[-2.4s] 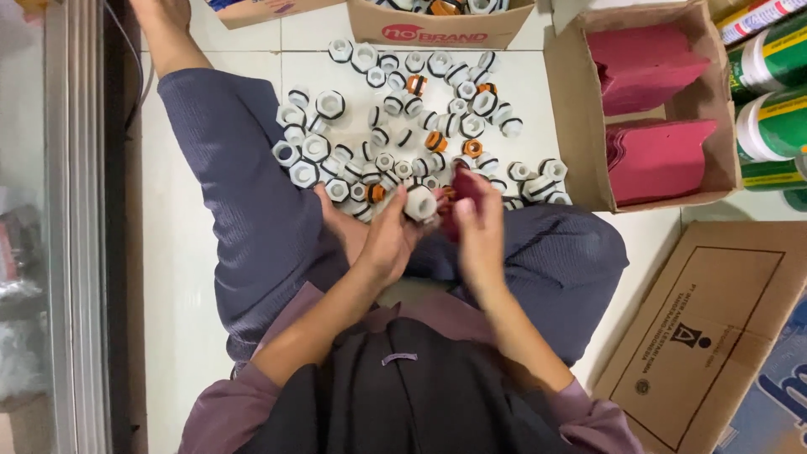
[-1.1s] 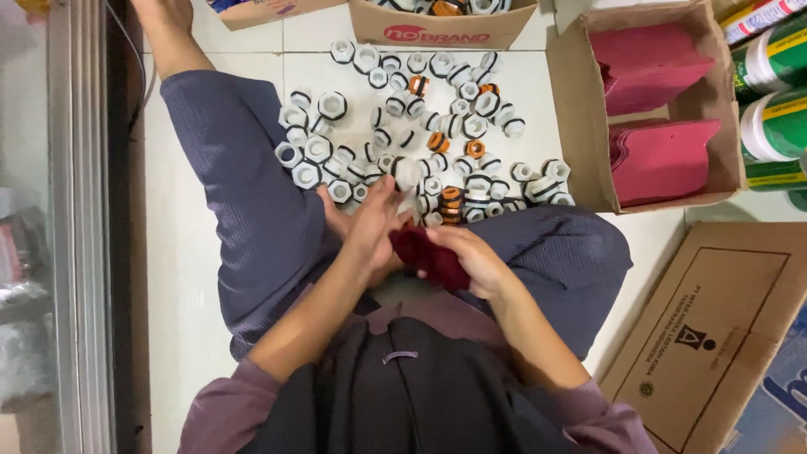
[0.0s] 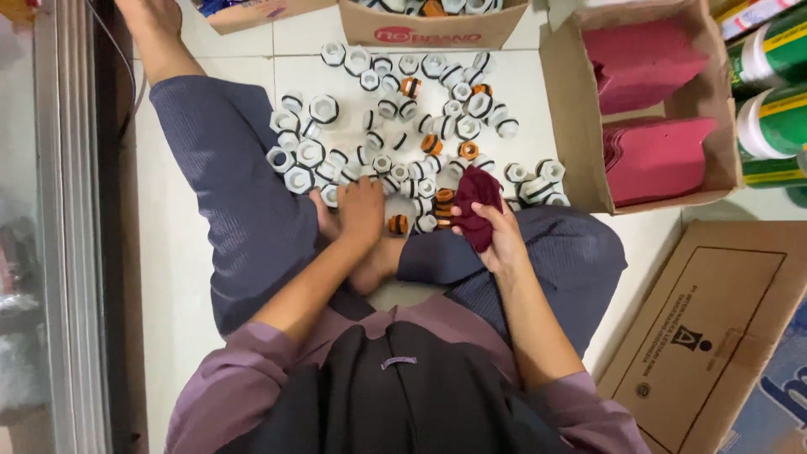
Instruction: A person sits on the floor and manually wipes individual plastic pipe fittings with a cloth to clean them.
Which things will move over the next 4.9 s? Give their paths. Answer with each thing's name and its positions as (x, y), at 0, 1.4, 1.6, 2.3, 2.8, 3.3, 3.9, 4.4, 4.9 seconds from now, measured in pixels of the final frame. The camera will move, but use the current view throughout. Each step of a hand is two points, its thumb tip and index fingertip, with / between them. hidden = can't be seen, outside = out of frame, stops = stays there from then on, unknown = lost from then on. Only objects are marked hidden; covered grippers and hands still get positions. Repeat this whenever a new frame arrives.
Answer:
maroon wiping cloth: (477, 206) (444, 187) (416, 211) (423, 244) (436, 216) (416, 220) (435, 239) (431, 220) (407, 221)
orange pipe fitting: hidden (416, 218) (415, 217) (410, 215) (414, 203) (408, 207) (400, 213) (394, 204) (409, 193)
left hand: (377, 196)/(376, 192) (403, 193)/(424, 203) (405, 189)/(426, 198) (382, 201)/(407, 197) (398, 190)/(428, 198) (398, 201)/(422, 204) (372, 188)/(391, 201) (385, 171)/(405, 197) (393, 166)/(419, 183)
right hand: (471, 205)/(474, 187) (455, 204)/(443, 181) (411, 236)/(393, 212) (415, 229)/(411, 207) (433, 226)/(429, 207) (399, 253)/(392, 210) (445, 221)/(429, 208) (436, 238)/(422, 220) (420, 238)/(406, 210)

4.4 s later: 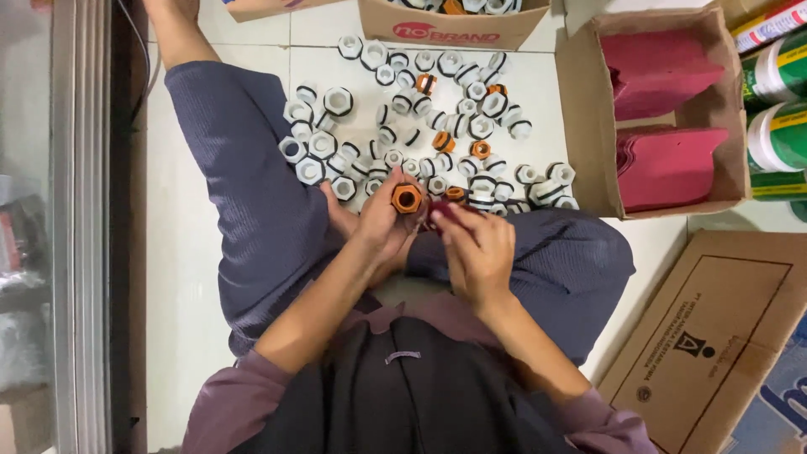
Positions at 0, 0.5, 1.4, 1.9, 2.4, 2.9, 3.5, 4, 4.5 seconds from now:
maroon wiping cloth: (444, 216) (422, 215) (487, 211) (482, 210) (430, 181) (471, 179) (428, 194) (448, 222) (452, 211)
orange pipe fitting: (406, 198) (421, 188) hidden hidden hidden hidden hidden hidden hidden
left hand: (398, 165)/(417, 192) (406, 160)/(431, 179) (434, 54)/(433, 71) (396, 184)/(396, 184) (430, 185)/(443, 179) (410, 170)/(418, 195) (422, 181)/(439, 173) (423, 173)/(424, 172) (410, 166)/(437, 191)
right hand: (448, 233)/(435, 215) (434, 232)/(422, 203) (498, 191)/(483, 185) (492, 191)/(481, 181) (431, 202)/(434, 169) (483, 196)/(461, 177) (435, 213)/(427, 179) (443, 210)/(440, 196) (447, 218)/(448, 195)

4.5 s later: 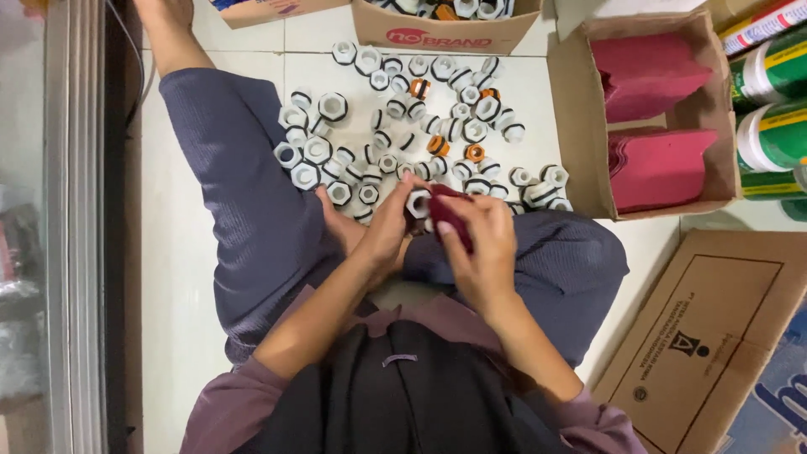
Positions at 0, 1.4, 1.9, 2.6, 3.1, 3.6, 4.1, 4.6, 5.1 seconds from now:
maroon wiping cloth: (449, 216) (460, 215) (460, 211) (418, 205) (433, 202) (434, 195) (460, 216) (452, 194) (428, 192)
orange pipe fitting: (405, 226) (405, 226) hidden hidden (419, 217) (416, 205) (414, 194) (402, 193) (406, 149)
left hand: (407, 171)/(435, 196) outside (403, 236)/(400, 219) (402, 176)/(420, 187) (416, 184)/(423, 200) (413, 181)/(419, 176) (402, 182)/(407, 189) (393, 175)/(415, 186) (408, 184)/(421, 181)
right hand: (445, 223)/(445, 200) (458, 211)/(446, 195) (452, 204)/(452, 193) (412, 217)/(400, 193) (436, 215)/(422, 190) (424, 217)/(427, 179) (454, 198)/(455, 192) (460, 210)/(435, 196) (433, 211)/(423, 178)

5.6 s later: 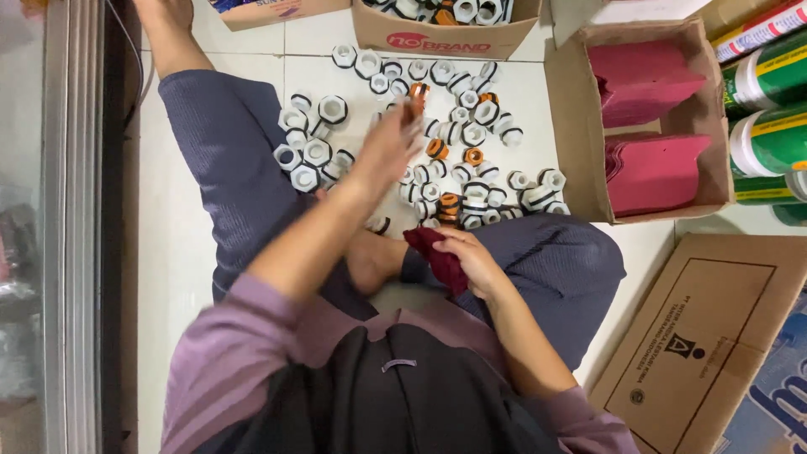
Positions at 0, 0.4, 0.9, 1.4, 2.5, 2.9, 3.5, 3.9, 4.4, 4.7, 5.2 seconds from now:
maroon wiping cloth: (436, 256) (496, 213) (483, 209) (452, 212) (459, 242) (438, 219) (445, 216) (417, 235) (450, 230) (548, 168) (458, 160)
white pipe fitting: hidden hidden hidden (425, 202) (443, 203) (421, 195) (413, 209) (402, 215) (417, 38) hidden hidden
left hand: (396, 104)/(403, 111) (451, 105)/(452, 109) (428, 217)/(420, 211) (426, 181)/(432, 204) (452, 217)/(445, 183) (399, 184)/(428, 176) (405, 189)/(423, 206) (403, 195)/(417, 210) (398, 24)/(400, 31) (352, 61)/(359, 67) (331, 127)/(305, 112)
right hand: (434, 245)/(424, 236) (505, 206)/(500, 191) (491, 204)/(488, 189) (456, 213)/(462, 190) (468, 206)/(450, 201) (440, 227)/(436, 213) (460, 208)/(454, 192) (428, 243)/(411, 234) (448, 243)/(447, 202) (556, 170)/(556, 170) (457, 158)/(463, 149)

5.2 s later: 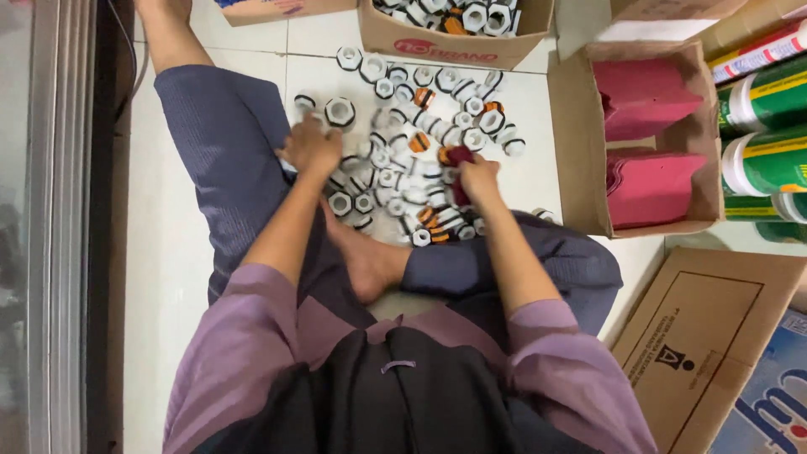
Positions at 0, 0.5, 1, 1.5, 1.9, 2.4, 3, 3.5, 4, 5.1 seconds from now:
maroon wiping cloth: (460, 169) (501, 174) (523, 197) (454, 177) (460, 180) (438, 185) (431, 193) (429, 174) (448, 232) (411, 196)
white pipe fitting: hidden hidden hidden (410, 204) (404, 190) (402, 185) hidden hidden (440, 196) hidden
left hand: (335, 132)/(309, 115) (394, 150)/(387, 134) (448, 263)/(444, 248) (419, 200)/(406, 195) (386, 178)/(415, 199) (399, 168)/(405, 197) (364, 176)/(396, 176) (409, 199)/(412, 180) (445, 215)/(428, 168) (412, 188)/(422, 183)
right hand: (461, 167)/(466, 158) (496, 176)/(496, 164) (521, 207)/(544, 186) (434, 177)/(442, 150) (460, 162)/(455, 147) (441, 205)/(421, 174) (427, 219)/(413, 187) (416, 195)/(415, 179) (458, 190)/(437, 186) (400, 220)/(399, 186)

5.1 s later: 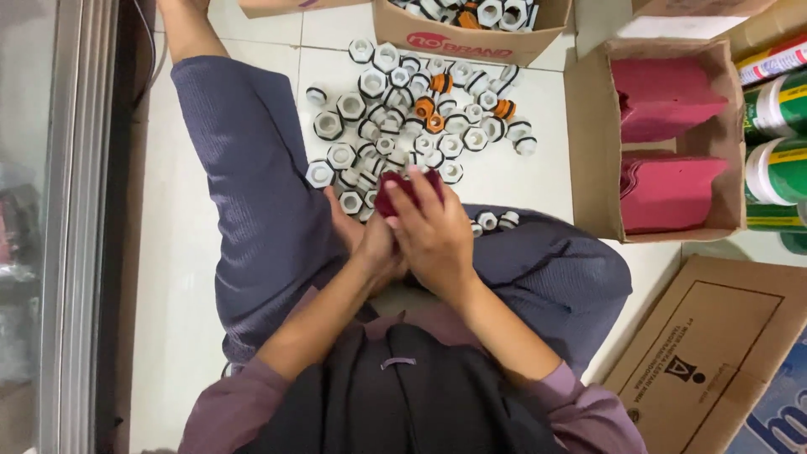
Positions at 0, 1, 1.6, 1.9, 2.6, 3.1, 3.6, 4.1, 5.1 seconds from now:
maroon wiping cloth: (403, 192) (416, 210) hidden hidden (431, 230) (402, 210) (442, 244) (451, 214) (428, 224)
white pipe fitting: hidden hidden hidden hidden (409, 194) (401, 195) (394, 196) (409, 238) (381, 219)
left hand: (407, 184)/(419, 179) (400, 165)/(422, 182) (463, 46)/(468, 77) (426, 210)/(424, 207) (418, 209)/(409, 169) (340, 185)/(392, 181) (372, 179)/(397, 183) (449, 245)/(421, 233) (414, 210)/(395, 209)
right hand: (391, 215)/(391, 181) (419, 232)/(397, 207) (505, 226)/(516, 210) (495, 228)/(498, 212) (420, 168)/(407, 189) (400, 232)/(390, 202) (445, 230)/(429, 216) (456, 207)/(453, 187) (413, 259)/(426, 217)

